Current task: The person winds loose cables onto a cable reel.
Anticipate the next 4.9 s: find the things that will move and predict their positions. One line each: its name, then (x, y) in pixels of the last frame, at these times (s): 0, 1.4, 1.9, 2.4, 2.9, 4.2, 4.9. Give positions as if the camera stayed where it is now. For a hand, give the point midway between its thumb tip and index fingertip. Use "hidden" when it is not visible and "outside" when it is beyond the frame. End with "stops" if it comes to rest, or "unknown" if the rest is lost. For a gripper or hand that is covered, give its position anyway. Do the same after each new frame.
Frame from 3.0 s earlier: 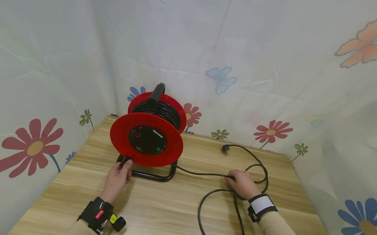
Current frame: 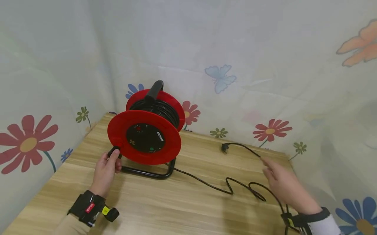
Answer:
black power cable with plug: (250, 187) (249, 167) (253, 178) (249, 180) (245, 180) (235, 178) (229, 178)
left hand: (124, 153) (124, 152) (122, 151) (119, 147) (118, 144) (118, 137) (122, 131)
right hand: (251, 164) (249, 164) (256, 179) (252, 181) (247, 181) (236, 179) (230, 179)

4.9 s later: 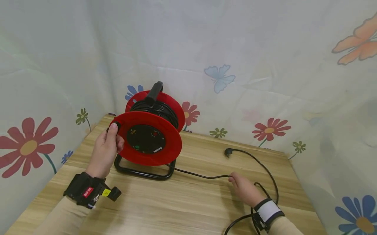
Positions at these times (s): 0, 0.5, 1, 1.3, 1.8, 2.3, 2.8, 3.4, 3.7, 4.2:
black power cable with plug: (230, 176) (227, 176) (224, 176) (223, 177) (221, 178) (222, 179) (224, 181) (228, 184) (233, 185) (247, 189)
left hand: (124, 131) (128, 129) (131, 129) (134, 129) (140, 128) (147, 130) (157, 133) (161, 135) stops
right hand: (231, 177) (227, 177) (224, 178) (221, 178) (219, 179) (220, 180) (221, 181) (227, 185) (232, 187) (248, 191)

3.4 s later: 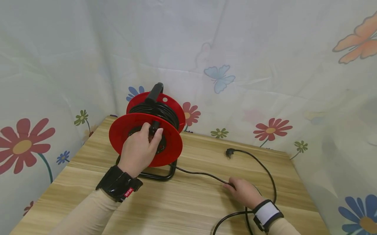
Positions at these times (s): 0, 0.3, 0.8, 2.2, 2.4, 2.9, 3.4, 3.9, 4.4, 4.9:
black power cable with plug: (230, 185) (235, 186) (249, 190) (247, 182) (246, 182) (239, 179) (234, 180) (235, 185) (249, 181) (253, 179)
left hand: (162, 135) (162, 135) (163, 135) (177, 146) (179, 148) (180, 156) (180, 159) (178, 163) (175, 166) (168, 169)
right hand: (229, 185) (235, 188) (251, 192) (248, 184) (247, 183) (241, 181) (236, 182) (240, 182) (255, 183) (257, 181)

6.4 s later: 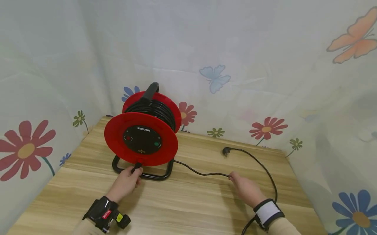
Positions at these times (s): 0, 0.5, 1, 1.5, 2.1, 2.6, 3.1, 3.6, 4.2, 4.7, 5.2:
black power cable with plug: (229, 176) (229, 180) (229, 181) (232, 183) (233, 181) (243, 185) (251, 188) (248, 188) (237, 184) (231, 182) (227, 182)
left hand: (146, 170) (141, 166) (130, 161) (120, 152) (116, 146) (116, 145) (116, 144) (116, 139) (121, 131) (127, 127) (133, 127)
right hand: (231, 177) (229, 180) (229, 182) (231, 184) (234, 183) (243, 186) (252, 189) (247, 187) (236, 184) (230, 183) (226, 182)

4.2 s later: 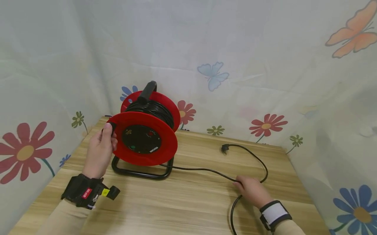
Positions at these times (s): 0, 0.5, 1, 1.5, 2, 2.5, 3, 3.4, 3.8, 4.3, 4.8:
black power cable with plug: (237, 181) (232, 180) (227, 180) (224, 180) (221, 180) (223, 180) (226, 182) (232, 184) (236, 185) (240, 186) (236, 183)
left hand: (119, 131) (125, 127) (131, 127) (136, 127) (144, 126) (154, 129) (164, 133) (167, 135) (174, 143) (178, 155) (176, 161)
right hand: (236, 182) (230, 181) (226, 180) (223, 181) (220, 181) (222, 181) (225, 182) (231, 184) (236, 186) (239, 186) (235, 184)

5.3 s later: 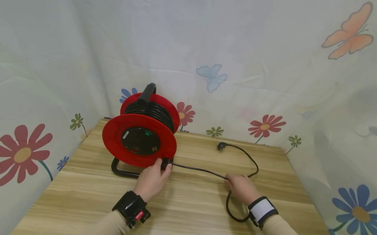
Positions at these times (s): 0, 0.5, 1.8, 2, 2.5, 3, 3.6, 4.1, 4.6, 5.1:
black power cable with plug: (227, 179) (220, 177) (229, 189) (237, 197) (256, 211) (229, 206) (239, 185) (235, 181) (224, 178) (218, 175)
left hand: (171, 166) (165, 168) (159, 171) (158, 171) (157, 171) (157, 172) (157, 172) (149, 174) (138, 170) (131, 167)
right hand: (228, 181) (221, 179) (227, 178) (241, 178) (267, 188) (234, 202) (241, 185) (237, 183) (226, 180) (220, 178)

